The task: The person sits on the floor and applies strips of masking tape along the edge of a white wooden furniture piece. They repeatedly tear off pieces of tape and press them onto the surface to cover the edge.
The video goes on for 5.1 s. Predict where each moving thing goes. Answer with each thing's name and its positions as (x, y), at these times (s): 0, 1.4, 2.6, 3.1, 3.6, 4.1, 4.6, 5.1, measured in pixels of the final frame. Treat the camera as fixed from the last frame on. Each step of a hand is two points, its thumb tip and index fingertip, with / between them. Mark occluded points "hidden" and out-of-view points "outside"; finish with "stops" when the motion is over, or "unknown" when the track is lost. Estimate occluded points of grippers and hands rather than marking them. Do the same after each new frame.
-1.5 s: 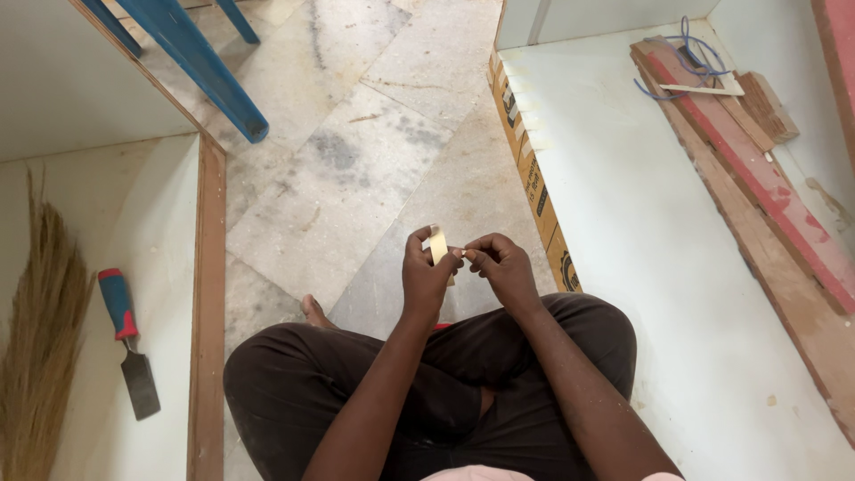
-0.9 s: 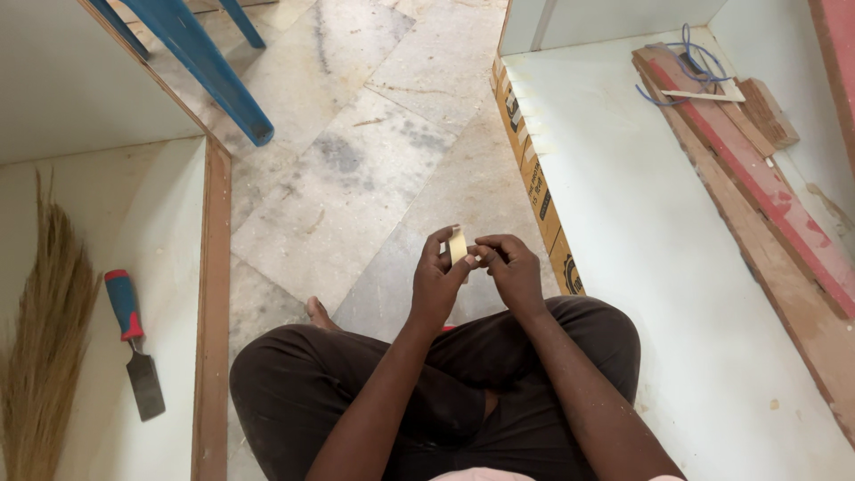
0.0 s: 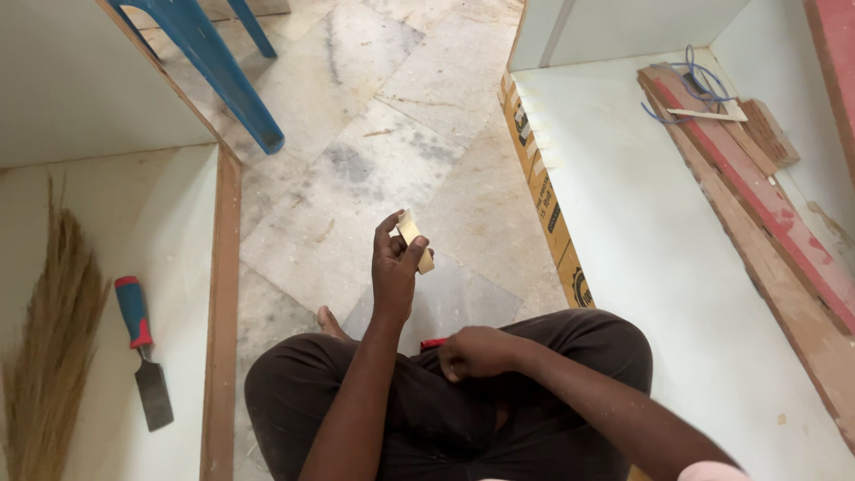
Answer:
roll of masking tape: (415, 243) (520, 235) (560, 166) (560, 164) (578, 165) (596, 165) (613, 165) (664, 210)
left hand: (423, 239)/(402, 214) (476, 229)/(481, 230) (537, 189)/(538, 191) (539, 189)/(540, 192) (531, 188)/(529, 199) (556, 178)/(526, 186) (563, 179)/(524, 182) (570, 182)/(516, 174)
right hand: (454, 374)/(456, 373) (522, 254)/(523, 236) (550, 169)/(572, 168) (550, 168)/(571, 167) (565, 168)/(571, 167) (568, 172)/(580, 172) (563, 176)/(577, 179) (655, 181)/(665, 186)

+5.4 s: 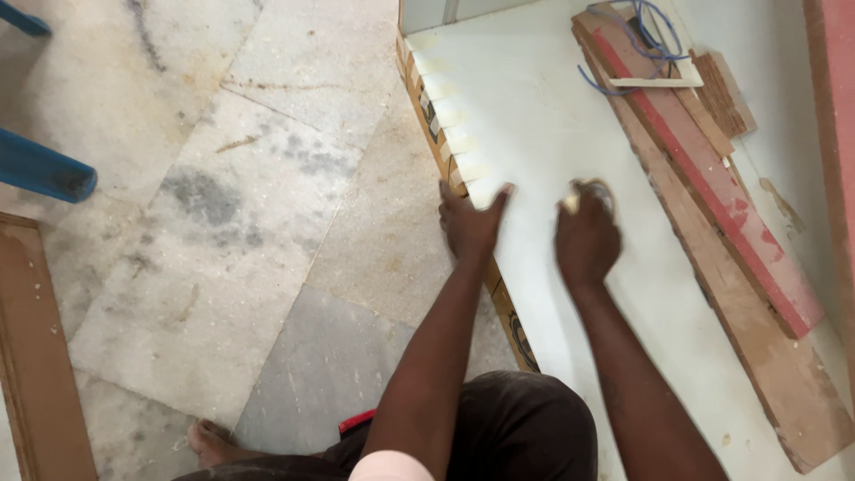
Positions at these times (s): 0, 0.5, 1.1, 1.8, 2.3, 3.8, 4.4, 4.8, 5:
roll of masking tape: (592, 202) (578, 200) (499, 278) (524, 247) hidden (584, 215) (614, 215) (577, 206) (578, 201)
left hand: (502, 188)/(441, 185) (476, 208)/(459, 194) (486, 271)/(484, 266) (472, 242)/(470, 248) (473, 228)/(475, 234) (516, 218)/(460, 215) (529, 230)/(454, 204) (461, 221)/(449, 216) (461, 222)/(452, 213)
right hand: (559, 204)/(586, 189) (545, 214)/(553, 190) (490, 297)/(487, 267) (515, 255)/(522, 239) (507, 232)/(513, 226) (523, 220)/(534, 220) (596, 216)/(620, 196) (509, 216)/(559, 182) (509, 206)/(559, 181)

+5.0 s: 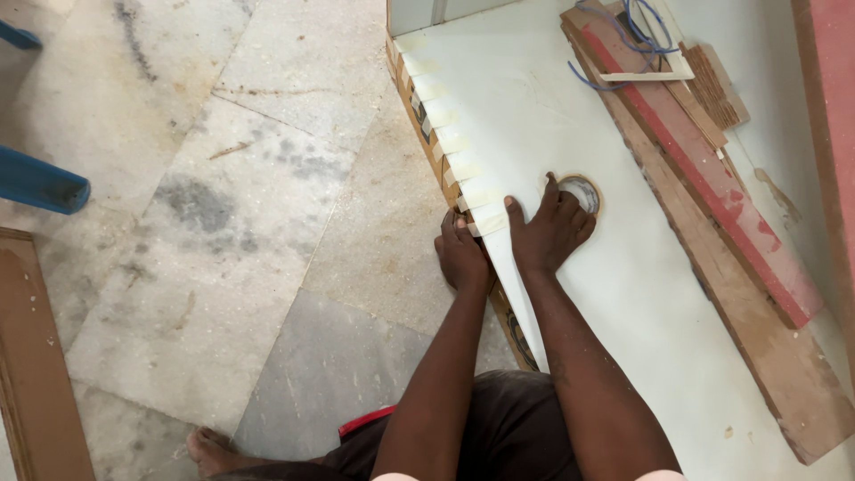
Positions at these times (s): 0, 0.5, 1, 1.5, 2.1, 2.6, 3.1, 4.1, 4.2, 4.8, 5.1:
roll of masking tape: (576, 196) (581, 199) (525, 264) (525, 301) hidden hidden hidden hidden hidden (634, 260) (623, 229)
left hand: (460, 221)/(451, 214) (467, 224)/(457, 211) (496, 261)/(487, 239) (459, 270)/(459, 276) (483, 259)/(487, 262) (483, 256)/(476, 254) (504, 248)/(473, 248) (524, 244)/(465, 234) (523, 243)/(465, 232) (522, 248)/(464, 236) (537, 261)/(467, 239)
right hand: (507, 204)/(556, 177) (515, 205)/(560, 178) (533, 261)/(526, 246) (505, 300)/(508, 276) (521, 265)/(524, 270) (523, 256)/(525, 256) (544, 247)/(552, 242) (529, 239)/(538, 251) (531, 236)/(536, 248) (587, 225)/(592, 226) (567, 237)/(629, 218)

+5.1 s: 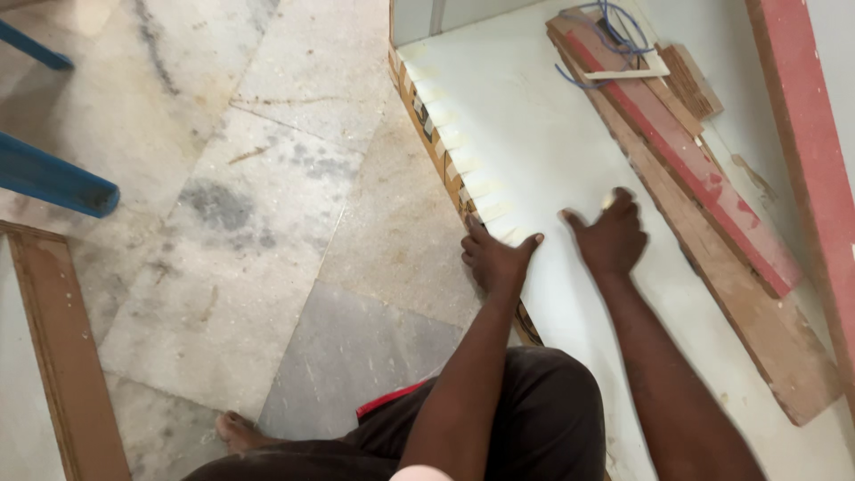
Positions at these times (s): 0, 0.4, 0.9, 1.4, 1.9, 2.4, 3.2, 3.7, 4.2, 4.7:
roll of masking tape: (617, 203) (590, 202) (594, 206) (590, 214) outside outside (567, 335) (535, 260) (525, 264) hidden
left hand: (536, 239)/(467, 223) (464, 235)/(463, 226) (472, 245)/(460, 229) (329, 337)/(336, 337) outside outside (477, 302)/(478, 307) (484, 272)/(488, 275) (482, 269)/(487, 274) (481, 268)/(468, 264)
right hand: (564, 216)/(622, 192) (515, 212)/(572, 186) (515, 233)/(570, 199) (577, 218)/(588, 199) outside outside (552, 343)/(558, 320) (525, 267)/(531, 257) (519, 271)/(519, 262) (542, 260)/(546, 254)

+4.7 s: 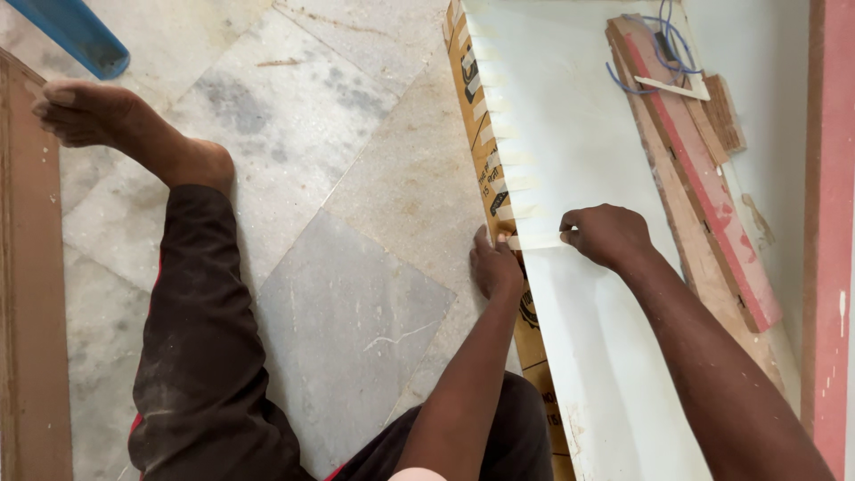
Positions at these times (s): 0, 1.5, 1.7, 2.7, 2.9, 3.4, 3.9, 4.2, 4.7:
left hand: (499, 236)/(483, 232) (550, 241)/(488, 220) (556, 238)/(490, 218) (513, 248)/(495, 233) (498, 227)/(485, 214) (458, 75)/(463, 87) (489, 262)/(486, 253) (522, 260)/(501, 237) (501, 241)/(488, 237)
right hand: (566, 239)/(569, 236) (556, 241)/(574, 238) (551, 240)/(580, 249) (551, 250)/(579, 228) (561, 248)/(589, 227) (562, 240)/(586, 221) (560, 236)/(580, 214) (545, 239)/(583, 217) (553, 227)/(579, 209)

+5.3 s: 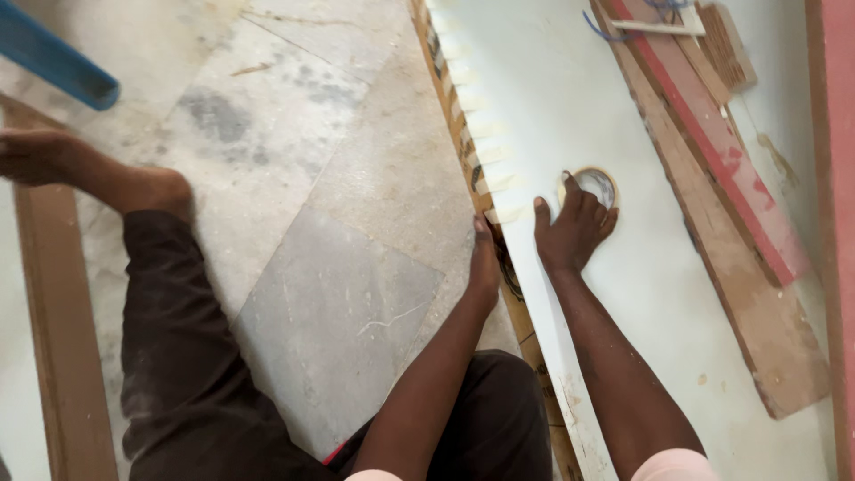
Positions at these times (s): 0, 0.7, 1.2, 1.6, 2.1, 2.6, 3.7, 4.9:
roll of masking tape: (589, 192) (594, 203) (596, 189) (600, 186) (522, 337) (547, 305) (534, 249) hidden
left hand: (475, 222)/(489, 215) (458, 197)/(460, 185) (427, 52)/(436, 55) (482, 229)/(483, 222) (509, 322)/(498, 291) (497, 285)/(496, 287) (504, 246)/(504, 249) (535, 243)/(492, 238)
right hand: (538, 198)/(569, 173) (554, 213)/(578, 185) (558, 211)/(581, 184) (561, 200)/(576, 173) (516, 358)/(509, 311) (530, 316)/(534, 281) (528, 256)/(536, 251) (549, 240)/(562, 238)

